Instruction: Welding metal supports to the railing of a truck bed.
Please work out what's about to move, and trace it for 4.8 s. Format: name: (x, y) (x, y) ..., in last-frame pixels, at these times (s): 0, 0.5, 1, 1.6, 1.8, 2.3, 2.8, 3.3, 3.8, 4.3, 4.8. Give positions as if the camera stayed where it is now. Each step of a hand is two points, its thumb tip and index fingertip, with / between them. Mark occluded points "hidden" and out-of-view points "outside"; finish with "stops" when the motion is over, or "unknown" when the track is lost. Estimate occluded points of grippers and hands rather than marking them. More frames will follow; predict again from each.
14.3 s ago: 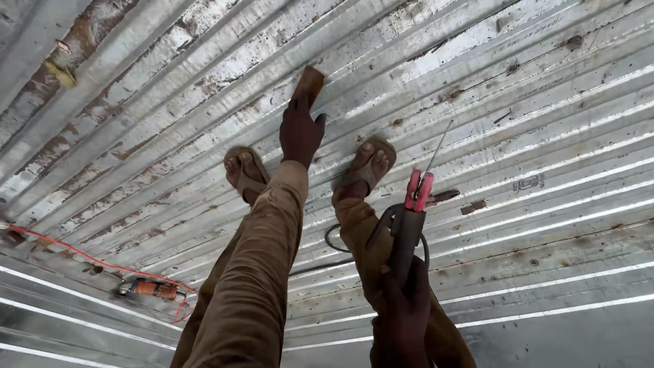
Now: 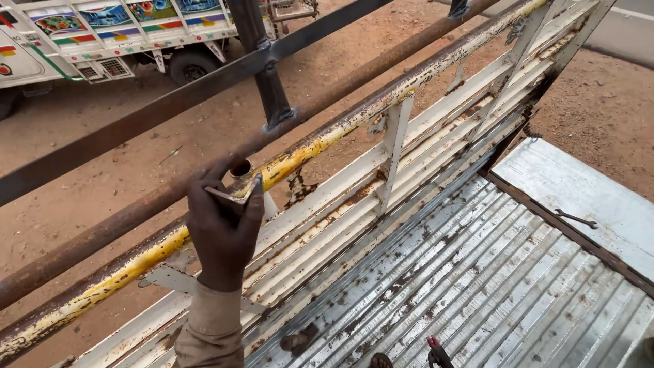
red and black welding electrode holder with rod: hidden hidden outside (419, 332) (431, 334) (448, 332) (437, 325) (433, 339) (449, 336) (442, 336) (464, 280)
short rusty angle iron piece: (233, 196) (335, 276) (305, 304) (309, 313) (323, 324) (338, 319) (291, 166) (291, 151) stops
left hand: (261, 185)/(228, 183) (337, 314)/(344, 274) (299, 293)/(305, 287) (307, 329)/(302, 322) (319, 340)/(315, 330) (332, 331)/(329, 322) (294, 189)/(286, 186) (293, 174)/(290, 173) (287, 179)/(283, 177) stops

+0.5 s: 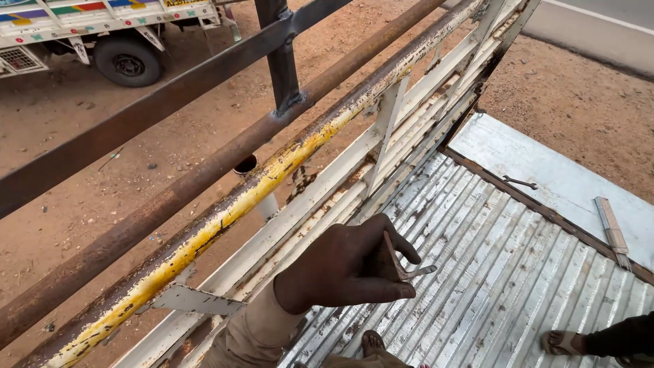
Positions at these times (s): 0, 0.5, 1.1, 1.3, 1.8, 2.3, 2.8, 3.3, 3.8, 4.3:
red and black welding electrode holder with rod: hidden (422, 349) (434, 304) (459, 303) (468, 299) (454, 294) (454, 307) (466, 302) (463, 303) (472, 248)
short rusty angle iron piece: (393, 262) (320, 297) (326, 304) (344, 313) (358, 305) (305, 154) (301, 138) stops
left hand: (409, 300)/(400, 258) (314, 286)/(316, 279) (327, 321)/(321, 314) (343, 329)/(337, 320) (355, 318)/(350, 309) (310, 178)/(301, 175) (305, 162)/(300, 161) (297, 168)/(292, 166) (301, 166)/(298, 167) (302, 169)/(299, 168)

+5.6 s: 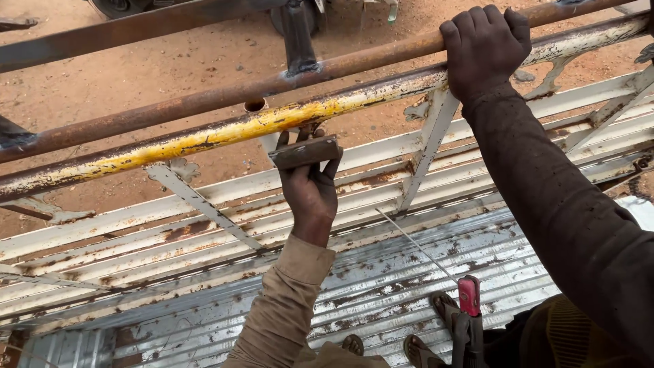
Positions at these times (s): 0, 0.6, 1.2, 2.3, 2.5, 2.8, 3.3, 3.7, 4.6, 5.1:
red and black welding electrode holder with rod: (469, 319) (558, 339) (562, 153) (546, 225) (551, 245) (542, 211) (546, 216) (529, 219) (519, 214) (488, 229)
short rusty angle iron piece: (305, 153) (289, 280) (281, 309) (346, 312) (326, 275) (302, 140) (305, 100) (307, 101) (306, 103) (311, 105)
left hand: (305, 153)/(284, 130) (280, 294)/(292, 248) (290, 327)/(275, 274) (351, 325)/(346, 315) (335, 300)/(308, 257) (336, 166)/(269, 132) (341, 106)/(273, 114) (341, 104)/(273, 111) (340, 107)/(273, 114) (344, 108)/(284, 113)
right hand: (462, 30)/(464, 36) (453, 31)/(450, 36) (457, 16)/(458, 25) (452, 32)/(453, 44) (449, 32)/(449, 40) (452, 24)/(456, 34) (452, 27)/(454, 36) (454, 26)/(449, 29) (453, 26)/(446, 29) (452, 34)/(444, 37)

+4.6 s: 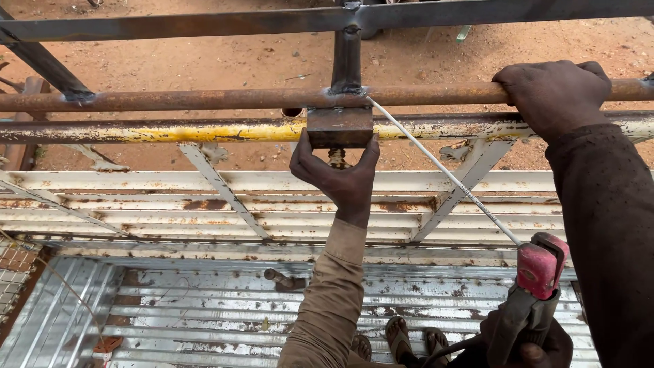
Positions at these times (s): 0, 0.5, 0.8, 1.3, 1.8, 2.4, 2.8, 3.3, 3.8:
red and black welding electrode holder with rod: (533, 294) (495, 299) (493, 293) (477, 272) (484, 276) (470, 273) (469, 281) (456, 279) (445, 280)

